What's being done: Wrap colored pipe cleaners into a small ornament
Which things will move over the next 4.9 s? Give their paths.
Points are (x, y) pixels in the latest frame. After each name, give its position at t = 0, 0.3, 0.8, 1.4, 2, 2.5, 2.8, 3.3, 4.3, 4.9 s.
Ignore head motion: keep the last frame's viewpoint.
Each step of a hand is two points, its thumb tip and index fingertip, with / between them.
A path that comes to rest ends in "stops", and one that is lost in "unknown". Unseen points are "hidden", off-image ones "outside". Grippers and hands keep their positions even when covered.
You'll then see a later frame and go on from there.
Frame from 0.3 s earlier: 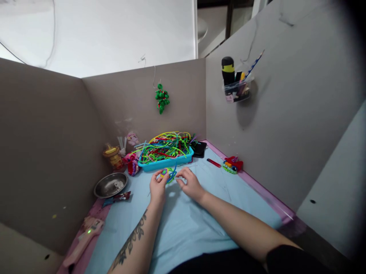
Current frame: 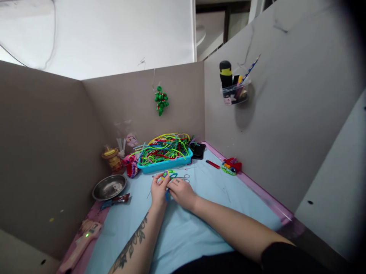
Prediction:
blue pipe cleaner: (170, 183) (180, 201) (190, 177) (187, 206) (191, 199) (192, 194) (193, 192) (194, 185) (190, 180) (191, 176)
left hand: (169, 176)/(163, 174) (169, 176)/(164, 174) (165, 175)/(159, 174) (170, 178)/(164, 174) (172, 178)/(165, 174) (171, 178)/(167, 175) (172, 179)/(168, 174) (173, 179)/(169, 174) (172, 178)/(171, 173) (172, 178)/(167, 175)
right hand: (170, 190)/(166, 187) (169, 200)/(163, 203) (179, 179)/(178, 180) (176, 180)/(175, 181) (176, 180)/(176, 181) (176, 178)/(175, 179) (177, 176)/(176, 176) (177, 177)/(175, 178) (175, 176)/(177, 181) (177, 177)/(175, 177)

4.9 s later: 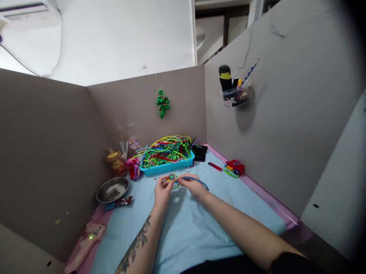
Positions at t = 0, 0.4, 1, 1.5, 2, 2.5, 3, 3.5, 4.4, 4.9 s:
multicolored pipe cleaner ornament: (173, 180) (174, 179) (178, 179) (176, 179) (178, 181) (174, 180) (174, 181) (175, 182) (174, 182) (176, 187)
blue pipe cleaner: (193, 179) (192, 171) (196, 172) (184, 173) (181, 176) (182, 179) (183, 174) (188, 172) (182, 175) (185, 198)
left hand: (174, 181)/(170, 177) (175, 181)/(171, 177) (177, 182)/(173, 177) (175, 181)/(170, 177) (176, 182)/(174, 179) (170, 180)/(167, 176) (168, 179)/(164, 176) (175, 183)/(172, 175) (173, 182)/(174, 176) (175, 183)/(177, 180)

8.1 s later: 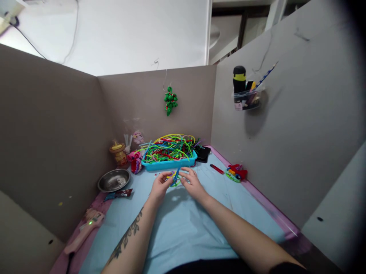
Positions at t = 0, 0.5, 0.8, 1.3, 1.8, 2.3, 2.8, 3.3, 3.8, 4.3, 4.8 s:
blue pipe cleaner: (177, 175) (180, 173) (169, 189) (187, 189) (179, 184) (188, 179) (185, 176) (193, 168) (186, 173) (185, 172) (179, 170)
right hand: (181, 178)/(178, 174) (178, 185)/(173, 183) (169, 211)/(163, 217) (182, 178)/(179, 176) (181, 178)/(179, 176) (180, 177)/(179, 178) (180, 176)/(179, 176) (194, 166)/(191, 167) (179, 189)/(178, 169) (182, 175)/(182, 177) (180, 176)/(180, 180)

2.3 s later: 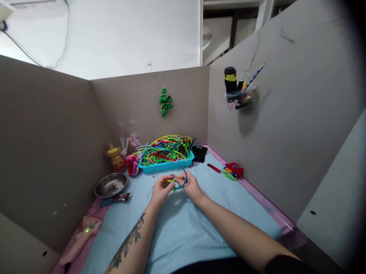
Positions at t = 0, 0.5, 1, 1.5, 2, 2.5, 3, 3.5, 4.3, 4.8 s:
blue pipe cleaner: (185, 180) (182, 177) (189, 169) (183, 175) (182, 173) (176, 172) (166, 169) (166, 170) (171, 170) (176, 172)
right hand: (177, 178)/(176, 179) (178, 178)/(176, 177) (190, 167)/(188, 168) (177, 191)/(175, 171) (179, 177)/(179, 178) stops

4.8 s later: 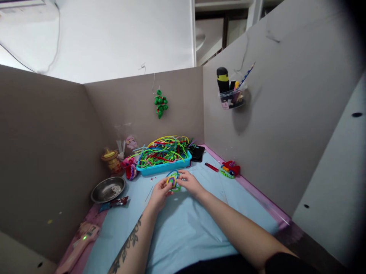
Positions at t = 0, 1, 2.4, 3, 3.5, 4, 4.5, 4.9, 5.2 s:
multicolored pipe cleaner ornament: (173, 181) (171, 176) (160, 177) (167, 185) (170, 184) (169, 183) (173, 185) (172, 183) (172, 182)
blue pipe cleaner: (174, 173) (177, 173) (178, 172) (178, 176) (178, 179) (178, 175) (178, 179) (178, 175) (179, 175)
left hand: (173, 183)/(172, 177) (174, 184)/(172, 176) (158, 177)/(155, 174) (170, 184)/(168, 178) (170, 185)/(169, 178) (169, 184)/(167, 178) (170, 186)/(170, 178) (173, 189)/(169, 178) (174, 188)/(169, 184)
right hand: (176, 180)/(177, 182) (175, 181)/(173, 182) (191, 172)/(187, 170) (180, 178)/(182, 175) (178, 181)/(174, 182) (179, 180)/(180, 177) (178, 183)/(176, 182) (179, 182)/(178, 178) (179, 182)/(179, 177)

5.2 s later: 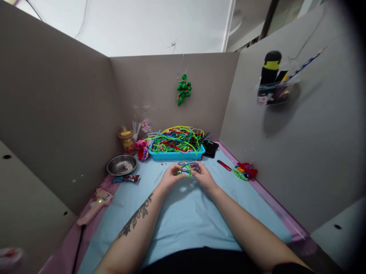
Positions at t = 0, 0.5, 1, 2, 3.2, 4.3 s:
blue pipe cleaner: (192, 164) (190, 167) (194, 165) (183, 169) (197, 167) (197, 163)
left hand: (186, 175)/(181, 171) (184, 171)/(181, 170) (185, 172)/(181, 167) (179, 168)/(180, 161) (185, 171)/(184, 166) (178, 167)/(176, 164)
right hand: (191, 171)/(191, 166) (194, 170)/(195, 162) (190, 174)/(185, 173) (193, 170)/(193, 162) (190, 168)/(188, 170) (199, 162)/(197, 162)

